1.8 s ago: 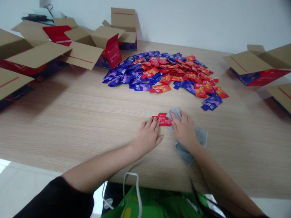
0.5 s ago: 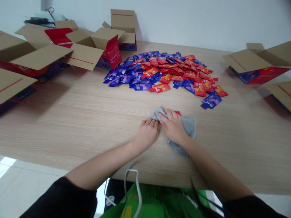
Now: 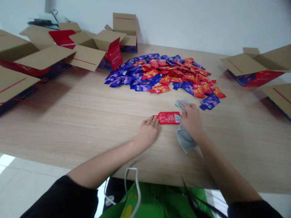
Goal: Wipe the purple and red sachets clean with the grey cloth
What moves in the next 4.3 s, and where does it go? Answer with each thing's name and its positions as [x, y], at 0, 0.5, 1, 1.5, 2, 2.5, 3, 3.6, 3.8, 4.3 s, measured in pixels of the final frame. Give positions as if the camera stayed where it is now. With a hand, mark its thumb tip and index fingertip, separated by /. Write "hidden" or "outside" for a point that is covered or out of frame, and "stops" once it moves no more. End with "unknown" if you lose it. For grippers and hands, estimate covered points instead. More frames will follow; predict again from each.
grey cloth: [186, 132] [190, 136] [180, 131] [181, 130] [187, 135] [181, 132] [190, 132] [183, 99] [183, 99] [183, 124]
red sachet: [168, 118] [168, 118] [168, 117] [168, 118] [167, 118] [169, 116] [165, 112] [168, 86] [169, 86] [174, 89]
purple sachet: [142, 88] [142, 88] [142, 88] [142, 88] [142, 88] [142, 88] [142, 88] [142, 88] [139, 87] [165, 116]
left hand: [157, 128]/[158, 120] [157, 128]/[158, 121] [158, 128]/[158, 121] [157, 127]/[158, 120] [157, 127]/[158, 120] [158, 127]/[158, 123] [165, 128]/[163, 115] [159, 92]/[160, 88] [147, 91]/[145, 84] [157, 120]/[165, 121]
right hand: [182, 113]/[178, 105] [182, 121]/[178, 111] [164, 121]/[157, 113] [179, 114]/[175, 106] [179, 120]/[177, 112] [170, 123]/[161, 115] [178, 120]/[170, 112] [175, 91]/[172, 85] [175, 91]/[172, 85] [174, 108]/[166, 101]

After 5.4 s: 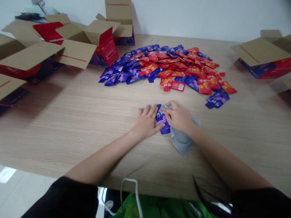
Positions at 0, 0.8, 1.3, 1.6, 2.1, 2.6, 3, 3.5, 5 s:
grey cloth: [182, 134] [207, 154] [179, 132] [185, 139] [193, 151] [210, 164] [179, 125] [177, 125] [195, 146]
right hand: [166, 113]/[161, 110] [181, 125]/[171, 126] [164, 112]/[158, 108] [167, 119]/[161, 114] [175, 128]/[165, 123] [181, 132]/[170, 133] [167, 106]/[161, 103] [164, 106]/[159, 104] [184, 120]/[175, 116]

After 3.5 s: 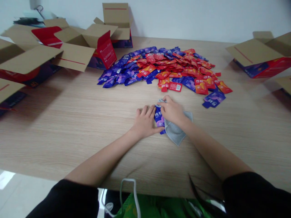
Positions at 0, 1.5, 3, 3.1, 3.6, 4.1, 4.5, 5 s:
grey cloth: [175, 125] [193, 145] [172, 141] [174, 142] [183, 144] [189, 148] [181, 139] [173, 145]
purple sachet: [161, 120] [163, 116] [165, 117] [165, 118] [165, 119] [167, 121] [166, 120] [166, 119]
left hand: [165, 128]/[157, 109] [166, 127]/[153, 112] [156, 134]/[156, 121] [157, 133]/[156, 121] [160, 134]/[156, 120] [160, 133]/[156, 121] [160, 134]/[156, 121] [157, 134]/[157, 121]
right hand: [162, 107]/[157, 105] [181, 120]/[173, 116] [158, 119]/[155, 115] [160, 119]/[157, 115] [173, 119]/[169, 114] [183, 121]/[179, 117] [176, 113]/[171, 109] [160, 121]/[155, 118]

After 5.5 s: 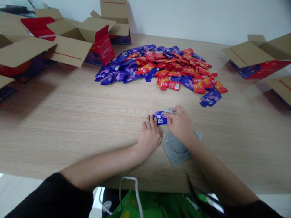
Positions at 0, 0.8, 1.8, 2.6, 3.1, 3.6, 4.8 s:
grey cloth: [178, 142] [194, 146] [176, 143] [193, 145] [172, 143] [176, 144] [190, 143]
right hand: [169, 118]/[164, 114] [187, 119]/[180, 116] [166, 119]/[160, 116] [188, 120]/[182, 115] [162, 119]/[155, 116] [165, 120]/[159, 117] [185, 118]/[180, 114]

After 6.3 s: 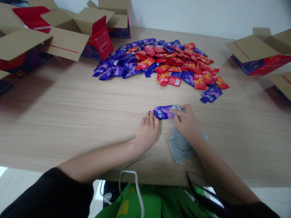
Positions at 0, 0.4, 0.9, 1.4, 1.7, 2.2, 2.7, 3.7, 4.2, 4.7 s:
grey cloth: [183, 139] [189, 138] [176, 141] [184, 140] [188, 139] [178, 141] [184, 144] [175, 131] [171, 133] [184, 133]
right hand: [177, 115]/[171, 111] [186, 113]/[181, 111] [164, 116]/[158, 113] [178, 116]/[172, 113] [184, 114]/[179, 113] [165, 120]/[157, 115] [169, 119]/[163, 117] [174, 110]/[169, 102] [163, 118]/[157, 110] [179, 118]/[172, 108]

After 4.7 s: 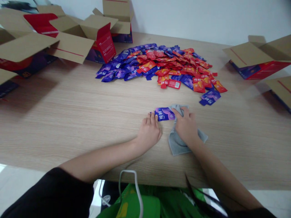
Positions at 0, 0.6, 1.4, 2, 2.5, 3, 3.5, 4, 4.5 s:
grey cloth: [183, 134] [166, 132] [177, 133] [178, 129] [184, 135] [177, 138] [184, 136] [174, 133] [172, 133]
left hand: [159, 128]/[156, 116] [157, 128]/[156, 117] [160, 129]/[157, 116] [161, 129]/[162, 116] [161, 129]/[162, 115] [161, 129]/[162, 115] [161, 128]/[162, 115] [161, 129]/[161, 116] [161, 128]/[160, 116]
right hand: [179, 120]/[172, 110] [163, 114]/[155, 107] [174, 116]/[169, 109] [181, 111]/[174, 105] [182, 115]/[177, 113] [169, 118]/[161, 112] [182, 114]/[178, 111] [170, 113]/[164, 105] [161, 113]/[156, 110]

